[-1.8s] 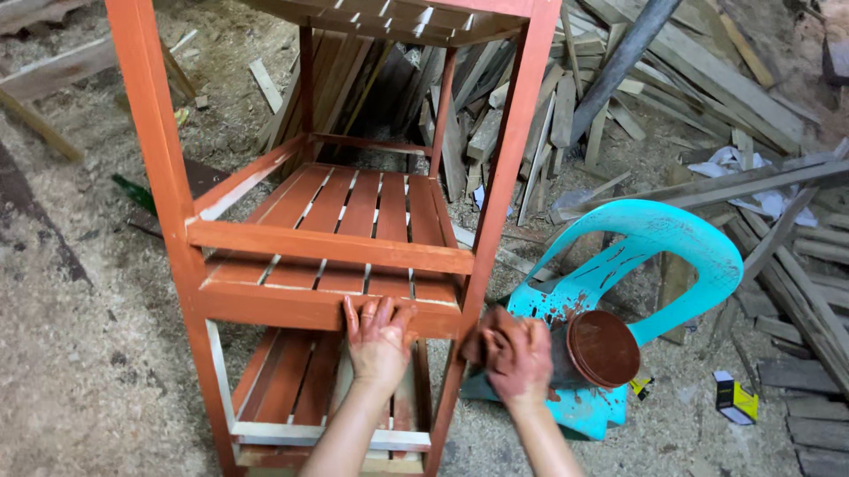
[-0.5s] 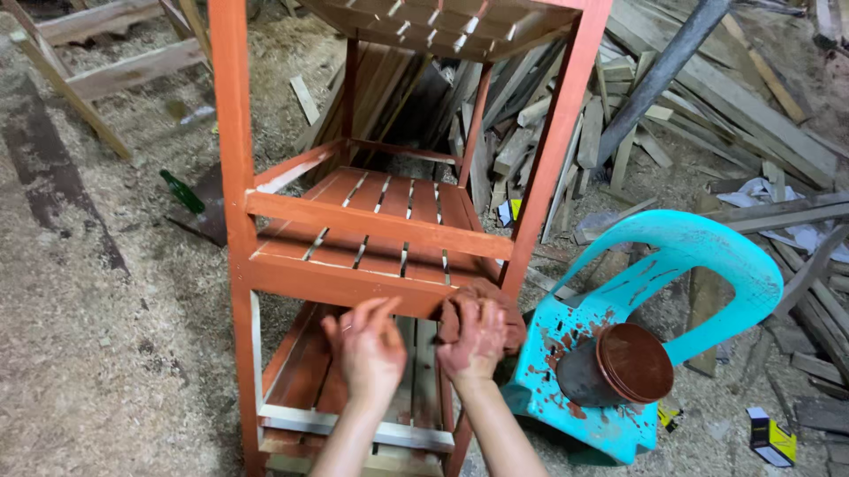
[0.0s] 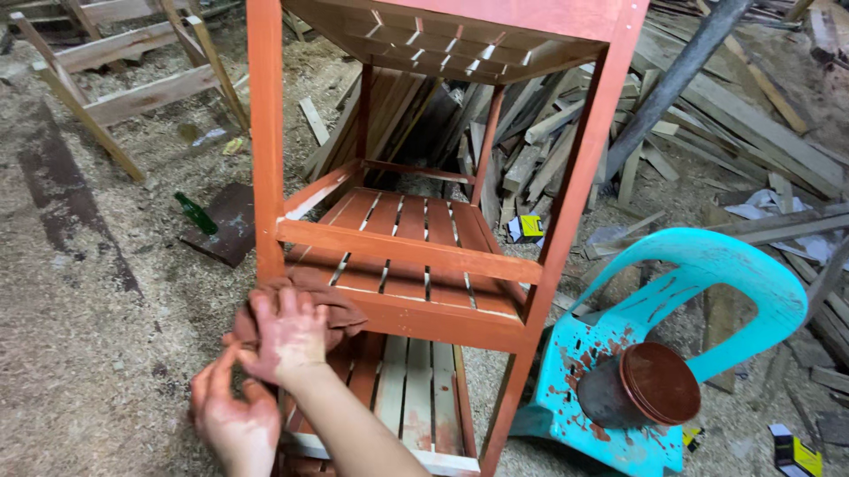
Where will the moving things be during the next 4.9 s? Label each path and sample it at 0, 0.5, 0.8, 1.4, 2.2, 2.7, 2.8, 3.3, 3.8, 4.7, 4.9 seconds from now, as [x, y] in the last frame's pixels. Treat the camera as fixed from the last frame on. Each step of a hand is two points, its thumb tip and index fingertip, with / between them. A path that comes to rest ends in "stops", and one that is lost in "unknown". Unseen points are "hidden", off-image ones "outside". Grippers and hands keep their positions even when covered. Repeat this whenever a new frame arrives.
reddish-brown paint-soaked rag: [302, 307] [406, 310] [460, 319] [468, 323] [444, 319] [518, 337] [510, 338] [333, 300] [401, 310] [503, 350] [509, 361]
left hand: [248, 383]/[235, 347] [310, 365]/[313, 330] [390, 333]/[385, 299] [390, 330]/[387, 299] [372, 330]/[381, 295] [376, 335]/[380, 292] [336, 322]/[323, 294] [275, 348]/[277, 307] [308, 361]/[291, 315] [397, 346]/[399, 303] [397, 351]/[400, 310]
right hand: [235, 347]/[255, 288] [375, 342]/[375, 304] [449, 348]/[447, 323] [459, 364]/[436, 329] [434, 349]/[408, 316] [510, 357]/[501, 324] [499, 354]/[490, 323] [310, 326]/[295, 301] [390, 339]/[368, 304] [501, 351]/[502, 324] [509, 354]/[514, 327]

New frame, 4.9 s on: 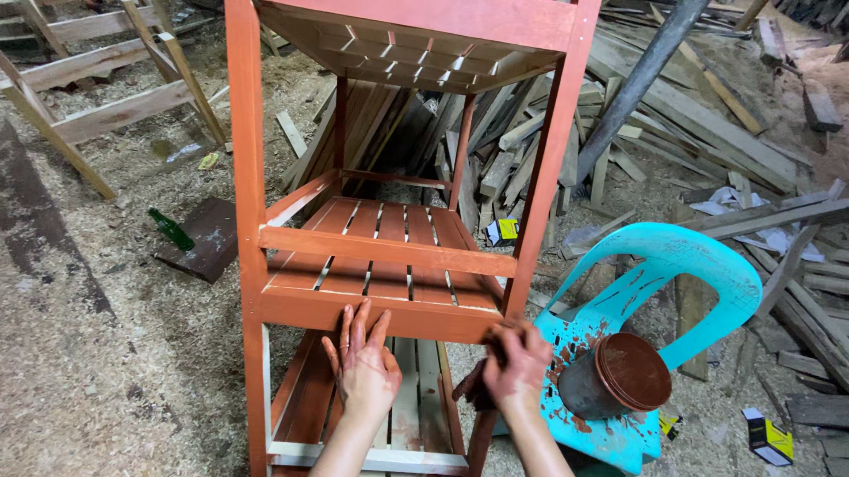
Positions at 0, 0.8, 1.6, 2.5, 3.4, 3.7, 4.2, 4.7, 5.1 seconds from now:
reddish-brown paint-soaked rag: [494, 360] [512, 372] [441, 333] [457, 304] [414, 267] [358, 280] [441, 354] [461, 380] [452, 395]
left hand: [383, 357]/[385, 315] [464, 328]/[465, 315] [462, 281]/[449, 278] [455, 260]/[425, 253] [453, 188]/[445, 185] [387, 214]/[367, 207] [419, 296]/[439, 301] [479, 357]/[465, 333] [459, 358]/[455, 347]
right hand: [493, 353]/[497, 327] [513, 361]/[523, 332] [471, 317]/[442, 313] [488, 278]/[488, 288] [430, 264]/[435, 243] [368, 288]/[376, 269] [472, 334]/[483, 317] [474, 365]/[475, 343] [468, 364]/[465, 338]

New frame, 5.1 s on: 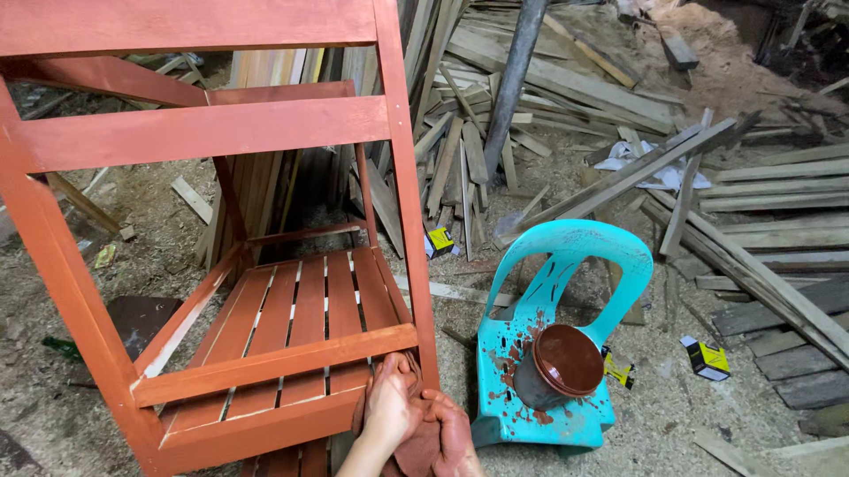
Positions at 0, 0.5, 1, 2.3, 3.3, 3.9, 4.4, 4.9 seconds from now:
reddish-brown paint-soaked rag: [417, 440] [411, 435] [410, 433] [399, 372] [256, 413] [411, 379] [398, 382] [324, 398]
left hand: [417, 398]/[409, 389] [398, 383]/[392, 370] [405, 388]/[410, 378] [411, 341]/[397, 329] [250, 378]/[243, 346] [434, 338]/[414, 314] [406, 339]/[393, 319] [303, 356]/[299, 332]
right hand: [422, 406]/[415, 379] [419, 406]/[411, 377] [414, 408]/[402, 375] [418, 355]/[405, 335] [273, 392]/[262, 374] [434, 361]/[420, 343] [418, 360]/[405, 342] [339, 372]/[324, 361]

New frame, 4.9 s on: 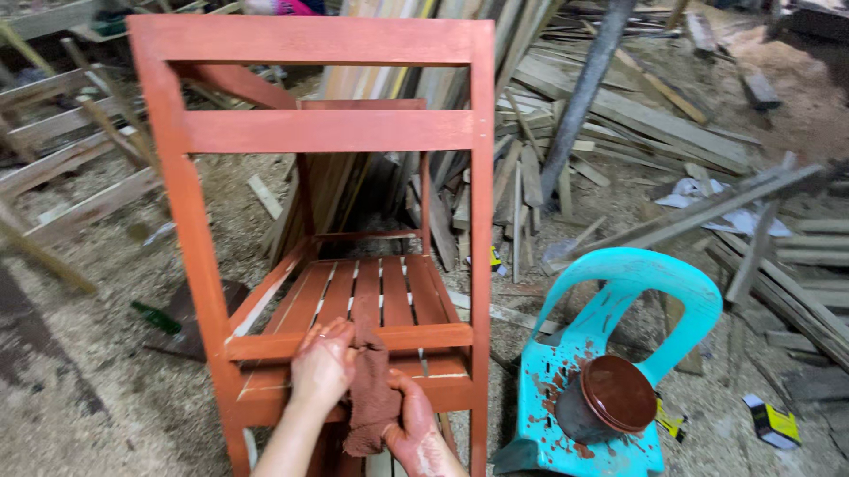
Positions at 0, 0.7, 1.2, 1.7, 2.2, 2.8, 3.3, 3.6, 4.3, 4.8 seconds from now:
reddish-brown paint-soaked rag: [369, 391] [330, 440] [400, 439] [297, 399] [294, 391] outside [436, 475] outside outside outside
left hand: [353, 348]/[352, 325] [306, 403]/[303, 380] [389, 439]/[378, 397] [281, 454]/[268, 432] [281, 456]/[273, 430] outside/[350, 438] [398, 440]/[398, 441] [349, 455]/[352, 466] [331, 456]/[326, 463] [278, 467]/[274, 449]
right hand: [386, 368]/[373, 355] [349, 434]/[336, 424] [397, 410]/[391, 389] [295, 428]/[294, 362] [283, 436]/[275, 410] [356, 463]/[350, 434] [451, 443]/[427, 446] [405, 473]/[389, 466] outside [341, 429]/[323, 423]

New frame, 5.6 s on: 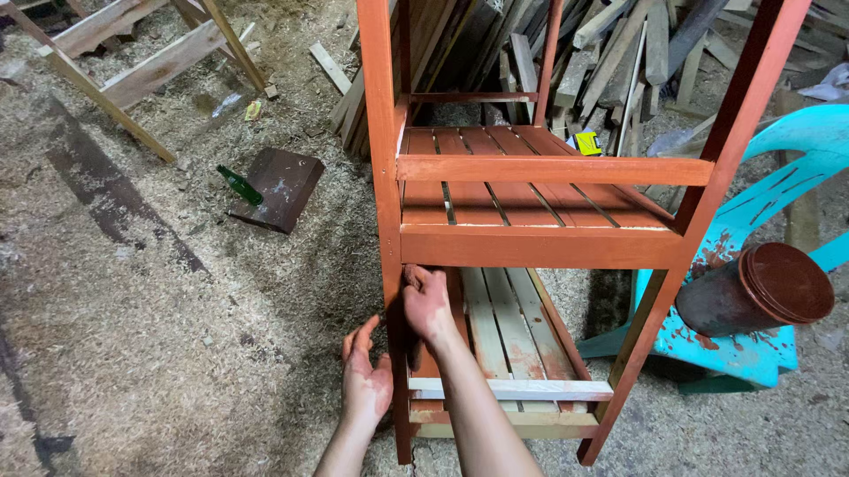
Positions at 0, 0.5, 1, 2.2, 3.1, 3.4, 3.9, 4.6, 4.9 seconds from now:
reddish-brown paint-soaked rag: [407, 307] [408, 303] [413, 360] [409, 329] [403, 319] [404, 301] [425, 372] [440, 362] [446, 369]
left hand: [386, 350]/[377, 311] [385, 361]/[377, 322] [383, 359]/[377, 303] [389, 356]/[382, 295] [387, 355]/[384, 296] [384, 355]/[385, 298] [388, 363]/[390, 304] [392, 354]/[396, 304] [394, 356]/[402, 306]
right hand: [405, 282]/[399, 269] [401, 291]/[401, 275] [402, 345]/[400, 329] [406, 327]/[389, 307] [403, 292]/[396, 275] [398, 297]/[391, 268] [409, 400]/[406, 381] [421, 398]/[414, 375] [417, 395]/[416, 377]

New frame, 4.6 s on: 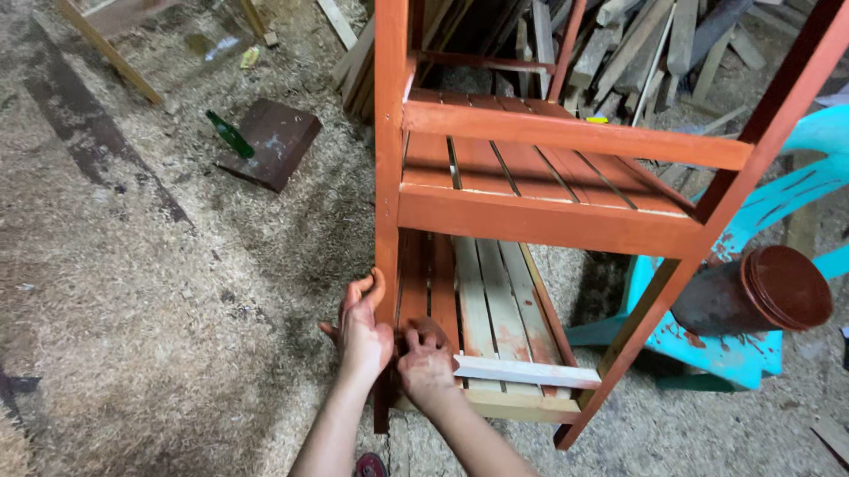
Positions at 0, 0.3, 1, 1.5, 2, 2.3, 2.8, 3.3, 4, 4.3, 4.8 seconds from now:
reddish-brown paint-soaked rag: [424, 337] [429, 343] [423, 341] [475, 362] [507, 350] [525, 356] [496, 349] [501, 332] [506, 286] [514, 277] [450, 277]
left hand: [376, 324]/[384, 274] [378, 326]/[391, 276] [381, 324]/[389, 268] [390, 349]/[376, 296] [475, 398]/[449, 342] [498, 369]/[447, 330] [484, 377]/[489, 345] [479, 354]/[485, 333] [464, 306]/[459, 276] [443, 304]/[432, 279] [421, 323]/[401, 297]
right hand: [402, 370]/[397, 347] [398, 367]/[399, 349] [398, 354]/[404, 343] [472, 355]/[466, 360] [557, 352]/[557, 322] [587, 361]/[593, 341] [477, 377]/[486, 320] [483, 343]/[496, 312] [501, 272]/[515, 265] [522, 259]/[528, 250] [411, 280]/[425, 253]

